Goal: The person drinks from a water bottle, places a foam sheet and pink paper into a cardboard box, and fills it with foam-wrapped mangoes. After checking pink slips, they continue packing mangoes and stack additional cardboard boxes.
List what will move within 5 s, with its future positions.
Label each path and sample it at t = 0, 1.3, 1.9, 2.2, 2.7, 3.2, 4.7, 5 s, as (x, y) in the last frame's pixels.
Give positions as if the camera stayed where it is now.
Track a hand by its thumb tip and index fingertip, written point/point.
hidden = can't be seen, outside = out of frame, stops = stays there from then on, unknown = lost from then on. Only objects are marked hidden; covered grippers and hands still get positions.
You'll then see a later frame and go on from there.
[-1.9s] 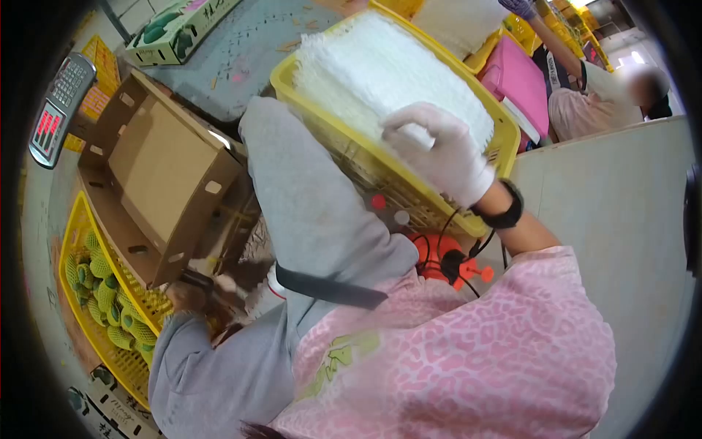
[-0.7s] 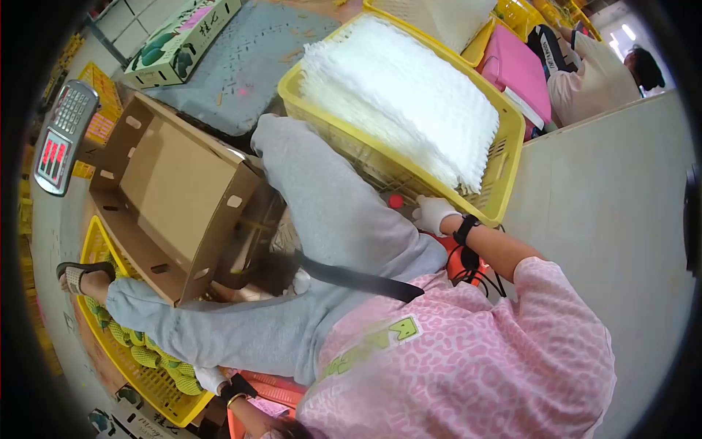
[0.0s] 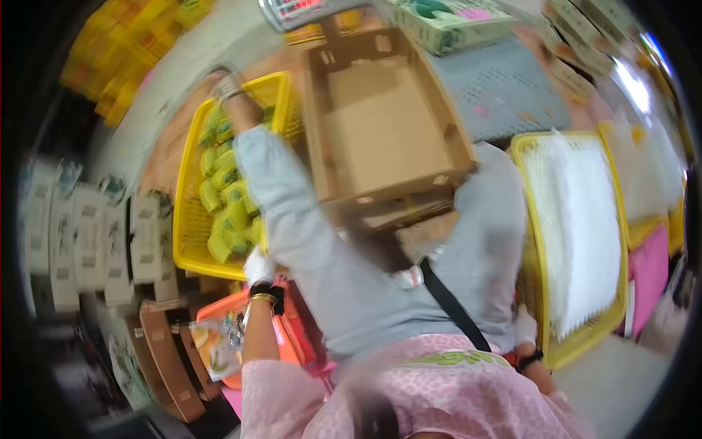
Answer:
clear water bottle with blue label: hidden (566, 271) (417, 154) (415, 174) (304, 370) hidden hidden hidden
left hand: (268, 247)/(260, 243) (390, 227)/(320, 64) (422, 233)/(450, 182) (400, 245)/(430, 149) (344, 297)/(185, 26) unknown

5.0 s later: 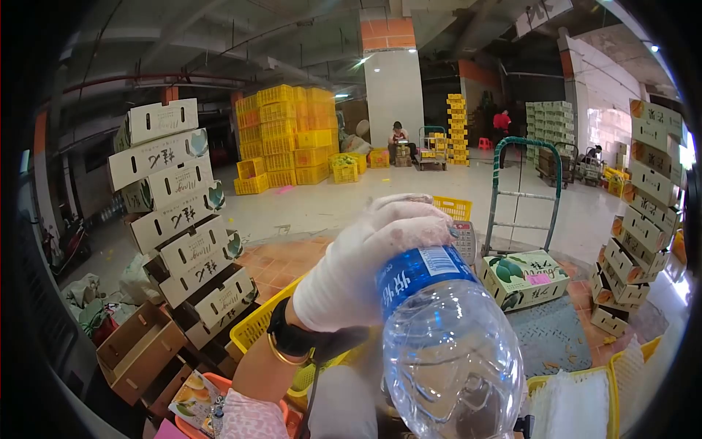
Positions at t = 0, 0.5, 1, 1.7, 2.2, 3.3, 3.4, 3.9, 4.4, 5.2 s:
clear water bottle with blue label: (439, 313) (434, 314) (433, 316) (435, 311) (426, 309) (462, 367) (490, 377) (557, 389) (570, 371) (563, 332)
left hand: (435, 288)/(448, 237) (429, 290)/(440, 241) (424, 292)/(436, 245) (440, 356)/(452, 312) (443, 349)/(453, 320) (479, 362)/(486, 336) (500, 374)/(511, 335) (558, 380)/(584, 338) (565, 356)/(594, 317) (560, 301)/(585, 256)
right hand: (504, 381)/(514, 370) (505, 381)/(513, 370) (505, 383)/(513, 371) (503, 380)/(511, 369) (500, 379)/(507, 370) (527, 365)/(538, 358) (527, 367)/(539, 359) (537, 371)/(547, 367) stops

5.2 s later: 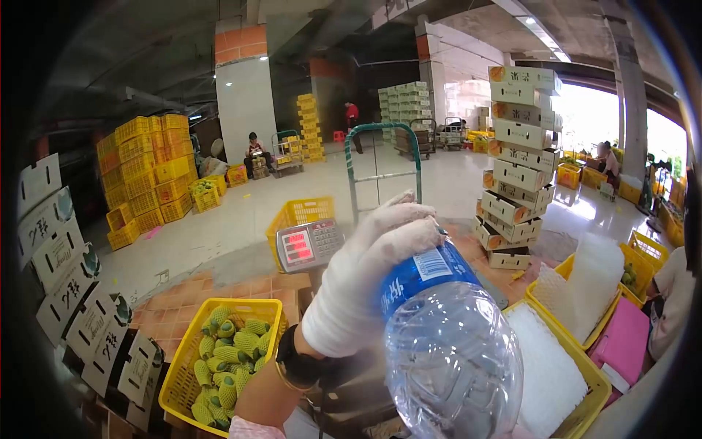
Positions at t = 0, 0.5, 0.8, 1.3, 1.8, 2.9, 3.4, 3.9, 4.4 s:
clear water bottle with blue label: (441, 313) (422, 309) (418, 310) (414, 312) (412, 314) (406, 313) (403, 312) (397, 311) (392, 311)
left hand: (427, 281)/(434, 234) (411, 275)/(411, 222) (408, 279)/(405, 222) (403, 278)/(400, 227) (401, 278)/(397, 226) (394, 278)/(393, 225) (393, 276)/(386, 222) (388, 274)/(381, 219) (380, 274)/(374, 217)

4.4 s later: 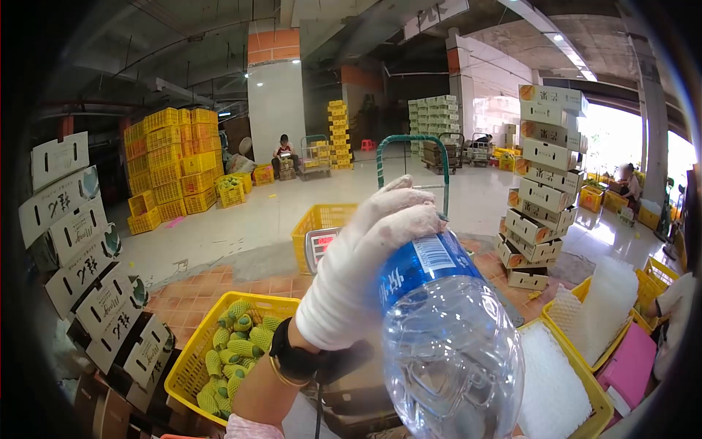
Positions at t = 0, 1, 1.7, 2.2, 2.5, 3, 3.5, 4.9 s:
clear water bottle with blue label: (441, 305) (393, 371) (411, 391) (422, 392) (426, 402) (428, 420) (485, 409) hidden
white bottle cap: hidden hidden (440, 359) hidden hidden hidden (530, 412) hidden
left hand: (429, 273)/(437, 219) (393, 398)/(397, 366) (399, 408)/(406, 381) (409, 414)/(414, 388) (411, 419)/(417, 392) (408, 428)/(421, 406) (409, 423)/(418, 391) (394, 414)/(399, 403)
right hand: (471, 345)/(478, 337) (475, 347)/(482, 338) (441, 378)/(434, 354) (456, 388)/(453, 376) (448, 393)/(461, 386) (458, 428)/(472, 423) (512, 417)/(529, 398) outside

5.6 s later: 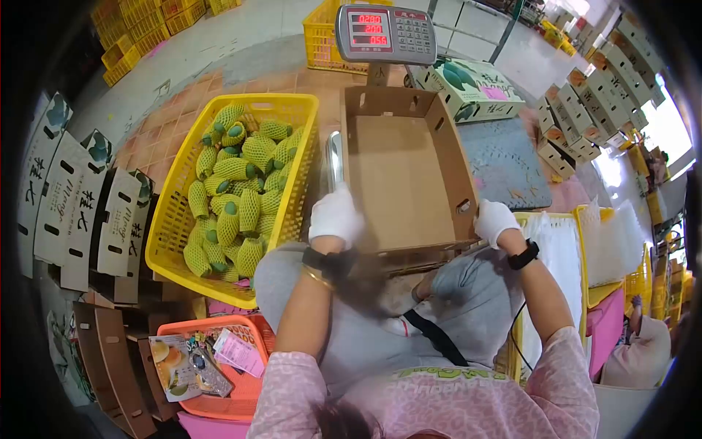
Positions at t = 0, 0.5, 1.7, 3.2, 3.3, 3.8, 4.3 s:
white foam net sheet: (554, 280) (554, 280) (554, 280) (565, 285) (573, 288) (634, 229) (494, 172)
left hand: (355, 215)/(342, 195) (314, 144)/(293, 122) (330, 132)/(330, 121) (340, 142)/(340, 134) (338, 140)/(339, 132) (535, 242)/(533, 193) (431, 189)/(415, 143)
right hand: (475, 216)/(484, 212) (476, 174)/(483, 161) (433, 185)/(439, 180) (594, 286)/(596, 289) (600, 285)/(601, 289) (667, 271)/(662, 250) (583, 176)/(586, 152)

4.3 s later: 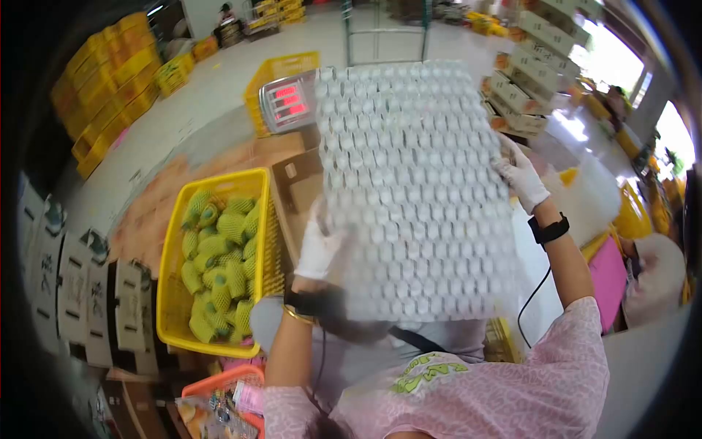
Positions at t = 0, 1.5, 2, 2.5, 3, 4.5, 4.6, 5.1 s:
white foam net sheet: (415, 192) (341, 228) (353, 232) (339, 242) stops
pink paper sheet: (218, 419) (218, 419) (218, 419) (218, 419) outside (309, 129) (318, 145) (328, 195)
left hand: (349, 229)/(330, 196) (343, 246)/(341, 248) (332, 197)/(313, 199) (216, 392)/(215, 393) outside (252, 140)/(253, 136) (280, 177)/(281, 175) (299, 237)/(298, 232)
right hand: (494, 162)/(496, 138) (370, 252)/(371, 250) (339, 198)/(350, 193) (453, 135)/(446, 135) (433, 178)/(426, 174) (377, 124)/(369, 105) (376, 163)/(372, 144) (390, 220)/(386, 216)

